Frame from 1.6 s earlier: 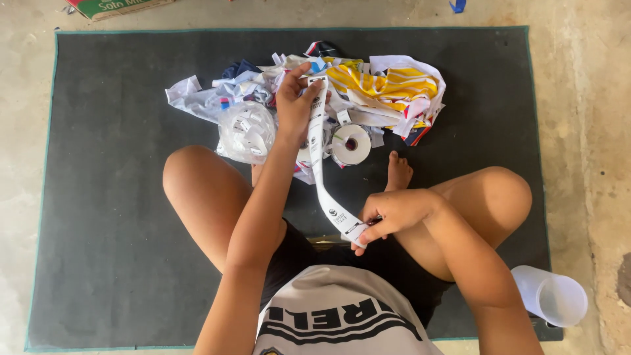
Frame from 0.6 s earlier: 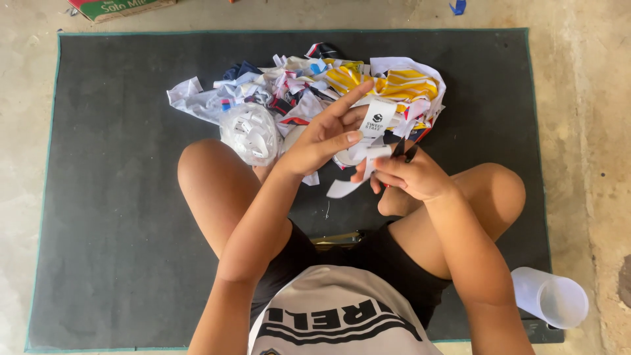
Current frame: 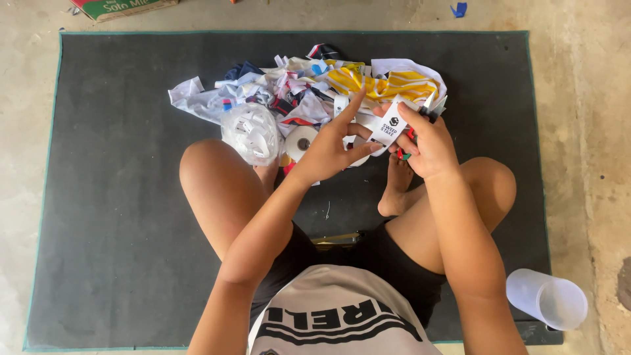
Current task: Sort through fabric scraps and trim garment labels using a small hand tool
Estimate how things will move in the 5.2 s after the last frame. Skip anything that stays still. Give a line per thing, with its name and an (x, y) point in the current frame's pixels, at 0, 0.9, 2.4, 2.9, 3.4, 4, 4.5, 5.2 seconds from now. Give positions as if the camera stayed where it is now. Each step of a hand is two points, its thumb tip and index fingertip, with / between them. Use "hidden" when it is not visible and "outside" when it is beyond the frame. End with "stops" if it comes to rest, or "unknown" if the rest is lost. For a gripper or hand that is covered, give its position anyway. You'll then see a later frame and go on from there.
white printed label strip: (388, 126) (346, 111) (372, 124) (371, 123) (370, 123) (369, 123) (369, 121) (365, 119)
red-handled thread snips: (410, 140) (398, 107) (389, 120) stops
left hand: (375, 146)/(362, 88) (354, 122)/(345, 80) (371, 153)/(373, 96) (372, 152)/(373, 94) (370, 153)/(372, 95) (370, 154)/(371, 95) (369, 153)/(370, 94) (366, 150)/(366, 90)
right hand: (397, 99)/(387, 108) (397, 114)/(392, 113) (390, 98)/(396, 98) (391, 99)/(395, 99) (390, 98)/(393, 99) (388, 97)/(392, 99) (389, 97)/(391, 96) (390, 96)/(397, 89)

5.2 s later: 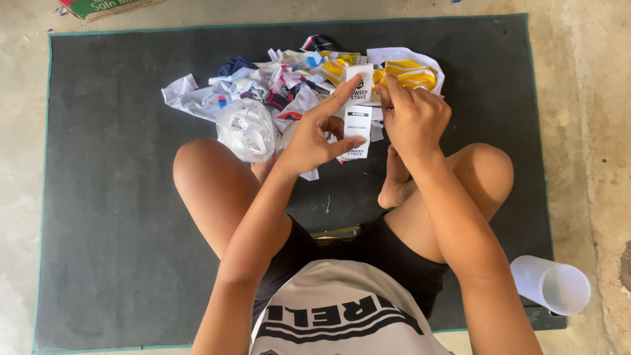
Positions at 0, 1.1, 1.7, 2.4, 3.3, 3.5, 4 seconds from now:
white printed label strip: (358, 108) (368, 115) (368, 115) (368, 116) (369, 116) (368, 116) (366, 91)
left hand: (361, 140)/(358, 78) (368, 148)/(370, 90) (366, 148)/(369, 90) (365, 147)/(369, 90) (368, 148)/(370, 91) (367, 148)/(370, 91) (365, 147)/(365, 85)
right hand: (383, 84)/(390, 77) (391, 94)/(383, 95) (391, 97)/(383, 98) (393, 97)/(383, 105) (391, 97)/(383, 106) (391, 97)/(383, 106) (381, 98)/(383, 95)

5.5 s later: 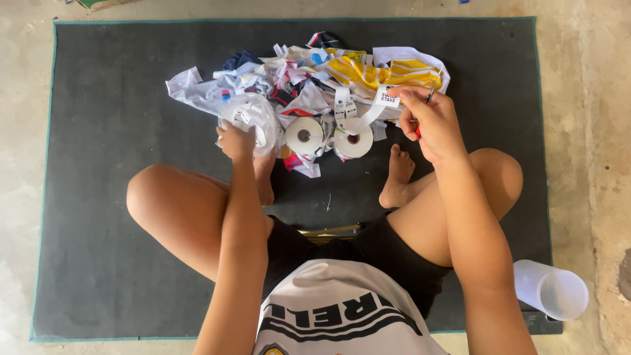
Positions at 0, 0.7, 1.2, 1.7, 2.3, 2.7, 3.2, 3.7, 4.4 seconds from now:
white printed label strip: (381, 103) (370, 121) (360, 120) (363, 111) (353, 106) (344, 106) (359, 115) (353, 128) (359, 151)
red-handled thread snips: (422, 114) (405, 121) (400, 123) (405, 128) (419, 107) (413, 104) (405, 106) (400, 108) (403, 103)
left hand: (255, 126)/(228, 121) (377, 148)/(371, 95) (368, 138)/(366, 95) (371, 128)/(370, 67) (357, 124)/(351, 66) (355, 121)/(350, 78) (372, 128)/(372, 74) (364, 142)/(366, 88) (366, 165)/(369, 106)
right hand: (402, 92)/(395, 89) (380, 111)/(374, 114) (374, 130)/(367, 132) (376, 139)/(372, 142) (386, 111)/(383, 110) (384, 100)/(395, 80) (387, 98)/(395, 87) (385, 98)/(391, 91) (390, 97)/(395, 88)

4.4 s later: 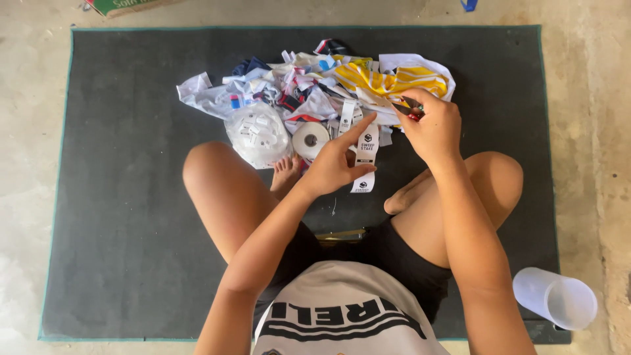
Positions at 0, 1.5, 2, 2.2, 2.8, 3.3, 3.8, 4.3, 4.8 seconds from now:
white printed label strip: (366, 156) (359, 128) (356, 131) (355, 121) (369, 123) (366, 123) (367, 122) (359, 126) (373, 131)
red-handled thread snips: (409, 109) (417, 108) (414, 140) (407, 144) (415, 132) (414, 130) (414, 130) (412, 121) (408, 124)
left hand: (373, 169)/(376, 112) (364, 127)/(368, 94) (365, 118)/(371, 94) (372, 121)/(374, 95) (373, 133)/(375, 103) (373, 138)/(371, 96) (370, 137)/(368, 95) (361, 126)/(358, 96) (377, 147)/(378, 96)
right hand: (396, 104)/(401, 96) (406, 101)/(415, 97) (386, 150)/(375, 141) (381, 153)/(368, 137) (391, 125)/(377, 119) (387, 133)/(374, 130) (387, 133)/(376, 130) (384, 127)/(384, 124) (405, 115)/(412, 109)

